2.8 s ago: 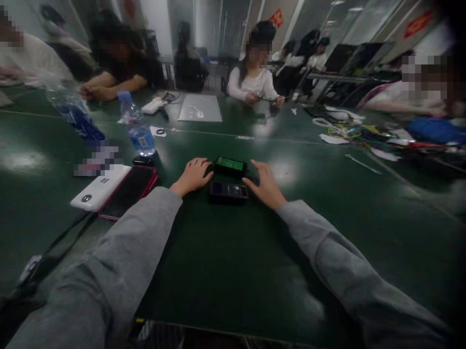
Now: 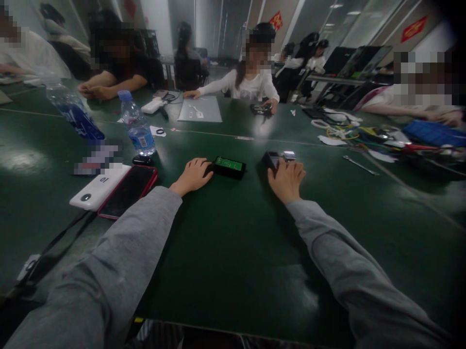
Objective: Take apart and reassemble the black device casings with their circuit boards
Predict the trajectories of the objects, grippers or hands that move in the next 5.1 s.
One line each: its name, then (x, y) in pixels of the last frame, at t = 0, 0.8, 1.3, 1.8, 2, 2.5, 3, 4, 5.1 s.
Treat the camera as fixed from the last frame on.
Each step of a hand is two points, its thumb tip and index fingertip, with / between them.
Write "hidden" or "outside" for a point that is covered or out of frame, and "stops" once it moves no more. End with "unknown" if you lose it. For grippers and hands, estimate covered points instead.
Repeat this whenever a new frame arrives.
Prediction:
black device casing: (230, 171) (238, 162) (246, 162) (250, 159) (247, 160) (248, 159) (241, 157) (254, 153) (253, 157)
green circuit board with small screen: (230, 165) (240, 156) (247, 157) (248, 157) (245, 158) hidden hidden (232, 160) (234, 160)
right hand: (269, 169)/(281, 159) (239, 170)/(247, 157) (246, 167)/(256, 158) (247, 170)/(251, 153) (242, 166)/(252, 153) (248, 167)/(253, 151) (240, 168)/(244, 151) (253, 163)/(260, 151) (232, 169)/(235, 163)

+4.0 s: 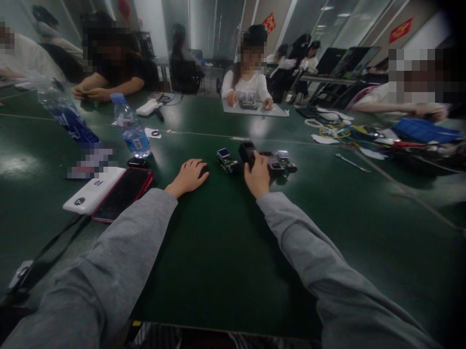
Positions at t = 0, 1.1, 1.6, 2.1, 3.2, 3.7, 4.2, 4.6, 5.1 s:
green circuit board with small screen: (227, 161) (230, 160) (230, 162) (230, 162) (231, 159) (231, 161) (230, 160) (223, 159) (218, 159)
right hand: (248, 163)/(255, 151) (227, 170)/(230, 164) (247, 166)/(248, 153) (263, 163)/(264, 151) (228, 178)/(226, 161) (242, 167)/(246, 155) (233, 174)/(230, 159) (222, 175)/(220, 158) (244, 161)/(248, 152)

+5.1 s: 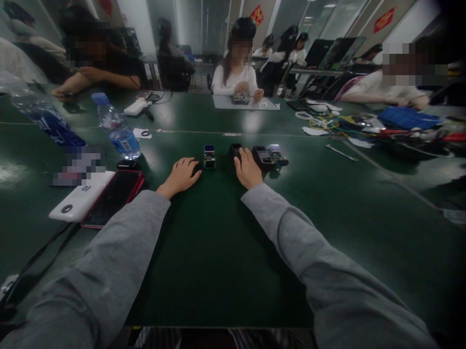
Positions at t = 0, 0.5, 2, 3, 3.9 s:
black device casing: (263, 158) (259, 156) (245, 156) stops
green circuit board with small screen: (277, 156) (277, 156) (277, 156) (277, 156) (261, 153)
right hand: (236, 158)/(240, 148) (249, 157)/(254, 144) (249, 164)/(250, 147) (245, 164)/(239, 152) (262, 153)/(264, 151)

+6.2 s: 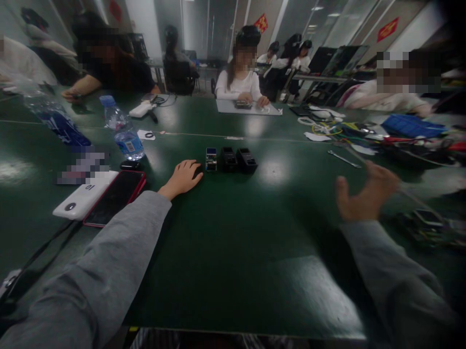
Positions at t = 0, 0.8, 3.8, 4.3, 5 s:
black device casing: (247, 160) (245, 159) hidden (260, 163) (255, 159)

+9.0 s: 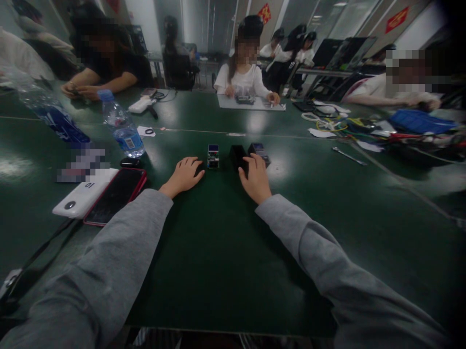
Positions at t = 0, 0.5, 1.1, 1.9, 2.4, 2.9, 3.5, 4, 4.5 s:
black device casing: (238, 158) (237, 157) (237, 155) (247, 181) (319, 202) (430, 234) stops
green circuit board with small screen: (213, 156) (213, 156) (213, 156) (213, 156) (213, 156) (213, 156) (213, 156) (218, 159) (223, 158)
right hand: (241, 168)/(242, 158) (235, 173)/(234, 158) (228, 170)/(225, 155) (252, 203)/(245, 189) unknown

